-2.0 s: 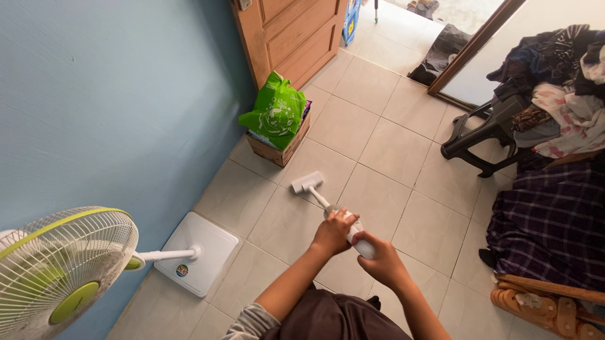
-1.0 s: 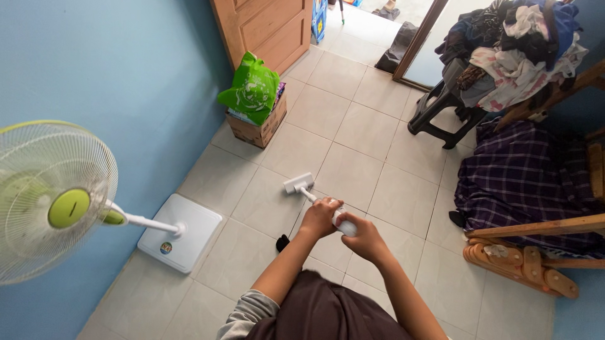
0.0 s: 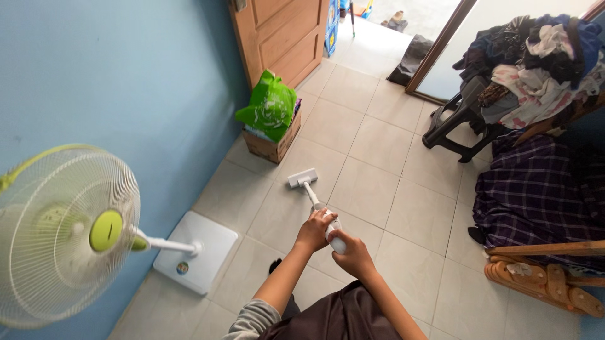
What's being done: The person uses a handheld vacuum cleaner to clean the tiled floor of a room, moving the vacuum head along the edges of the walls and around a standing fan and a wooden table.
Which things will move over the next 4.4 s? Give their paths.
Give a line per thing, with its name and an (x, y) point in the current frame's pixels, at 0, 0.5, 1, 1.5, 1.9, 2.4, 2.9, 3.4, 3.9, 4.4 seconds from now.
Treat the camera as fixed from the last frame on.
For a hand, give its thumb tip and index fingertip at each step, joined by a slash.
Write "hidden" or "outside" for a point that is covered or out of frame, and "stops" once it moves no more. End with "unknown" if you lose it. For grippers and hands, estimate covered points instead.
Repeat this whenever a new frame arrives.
white stick vacuum cleaner: (319, 208) (313, 189) (335, 249) (343, 282) (309, 257) (261, 202) (259, 206) (313, 273) (306, 277) (253, 233)
left hand: (331, 235)/(335, 214) (323, 219)/(329, 199) (357, 269)/(359, 247) (369, 300)/(364, 272) (334, 270)/(332, 248) (285, 222)/(281, 203) (281, 226)/(278, 208) (345, 280)/(339, 257) (333, 283)/(327, 262) (283, 246)/(275, 226)
right hand: (337, 251)/(331, 239) (325, 234)/(324, 221) (371, 295)/(363, 280) (382, 328)/(370, 313) (346, 293)/(334, 281) (287, 238)/(278, 228) (285, 243)/(276, 233) (365, 304)/(353, 292) (355, 311)/(343, 301) (294, 264)/(282, 257)

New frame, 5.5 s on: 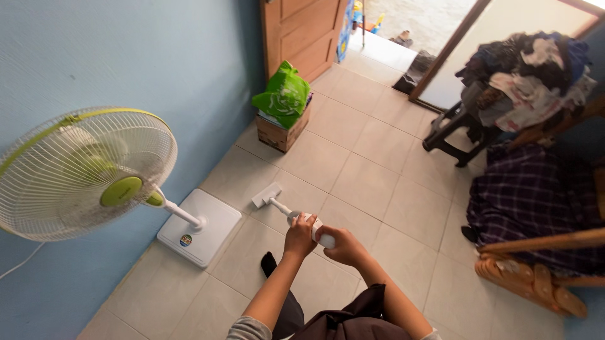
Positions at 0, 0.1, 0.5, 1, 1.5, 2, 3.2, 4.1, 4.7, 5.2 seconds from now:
white stick vacuum cleaner: (293, 216) (305, 228) (351, 261) (353, 214) (337, 162) (345, 185) (423, 322) (427, 194) (417, 217) (416, 299)
left hand: (313, 236)/(315, 214) (327, 246)/(329, 225) (374, 283)/(382, 259) (365, 240)/(373, 224) (345, 192)/(349, 176) (351, 218)/(356, 201) (412, 332)/(430, 313) (427, 222)/(439, 213) (414, 249)/(428, 238) (417, 335)/(433, 321)
right hand: (329, 249)/(319, 240) (343, 263)/(333, 252) (388, 304)/(383, 287) (372, 256)/(371, 245) (344, 201)/(344, 192) (355, 227)/(354, 217) outside/(431, 337) (437, 230)/(440, 220) (425, 267)/(428, 249) outside

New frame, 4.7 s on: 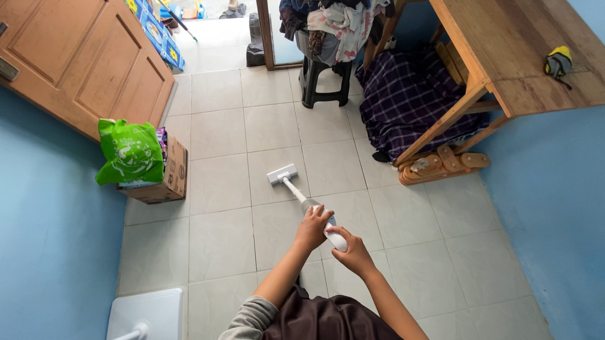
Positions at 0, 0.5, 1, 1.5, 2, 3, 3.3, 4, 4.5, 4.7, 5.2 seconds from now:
white stick vacuum cleaner: (308, 205) (344, 283) outside outside outside outside outside outside (433, 331) (427, 320) outside
left hand: (327, 230)/(331, 212) (366, 306)/(370, 284) outside outside outside outside outside outside outside outside/(443, 331) outside
right hand: (335, 250)/(329, 231) outside/(373, 320) outside outside outside outside outside outside outside outside outside

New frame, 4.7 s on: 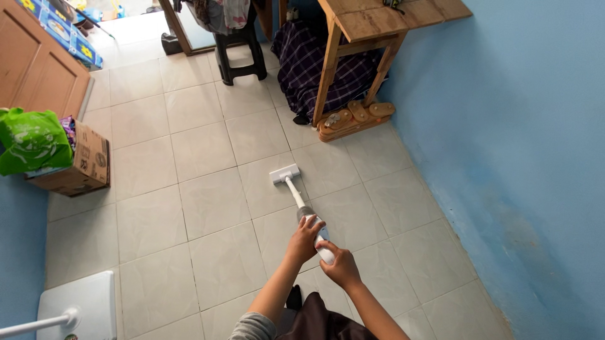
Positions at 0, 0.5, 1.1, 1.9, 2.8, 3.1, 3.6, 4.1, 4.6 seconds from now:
white stick vacuum cleaner: (305, 213) (337, 248) outside (407, 315) (396, 229) (418, 262) outside outside (478, 284)
left hand: (320, 242)/(324, 224) (354, 275)/(357, 256) outside outside/(427, 327) (402, 266)/(411, 250) (426, 299)/(434, 280) outside outside (489, 315)/(499, 295)
right hand: (322, 259)/(318, 247) (359, 297)/(354, 283) outside outside (408, 283)/(409, 270) (436, 321)/(436, 306) outside outside outside/(519, 327)

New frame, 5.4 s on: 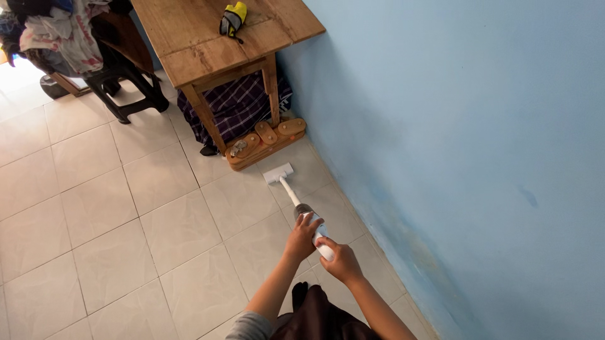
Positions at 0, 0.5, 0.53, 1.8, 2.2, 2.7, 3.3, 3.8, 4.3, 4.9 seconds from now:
white stick vacuum cleaner: (302, 212) (330, 210) (329, 209) (403, 258) (395, 245) (351, 193) (354, 190) (420, 258) (412, 253) (351, 188)
left hand: (321, 239)/(323, 220) (348, 234)/(349, 214) (348, 234)/(350, 214) (427, 276)/(425, 256) (423, 267)/(421, 245) (370, 222)/(374, 201) (372, 215)/(375, 199) (458, 279)/(456, 259) (445, 278)/(443, 259) (371, 215)/(372, 199)
right hand: (322, 254)/(318, 243) (351, 246)/(346, 233) (352, 247)/(347, 234) (446, 301)/(439, 287) (442, 285)/(434, 270) (380, 231)/(376, 218) (384, 228)/(379, 216) (479, 301)/(470, 285) (462, 299)/(455, 284) (378, 227)/(374, 216)

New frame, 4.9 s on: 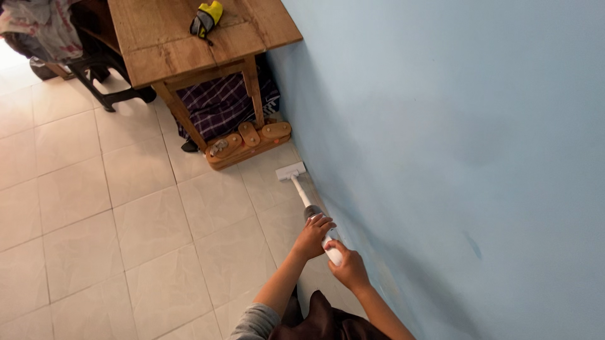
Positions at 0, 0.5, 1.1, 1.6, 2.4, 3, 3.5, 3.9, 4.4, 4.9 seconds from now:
white stick vacuum cleaner: (312, 212) (305, 207) (312, 296) outside (270, 312) (248, 239) (238, 281) outside outside outside
left hand: (330, 242)/(334, 225) (323, 240)/(327, 223) (335, 321)/(343, 303) outside outside/(302, 321) (264, 275)/(271, 256) (259, 312)/(268, 291) outside outside outside
right hand: (331, 260)/(328, 247) (321, 254)/(320, 241) outside/(335, 339) outside outside (249, 297)/(249, 283) outside/(242, 331) outside outside outside

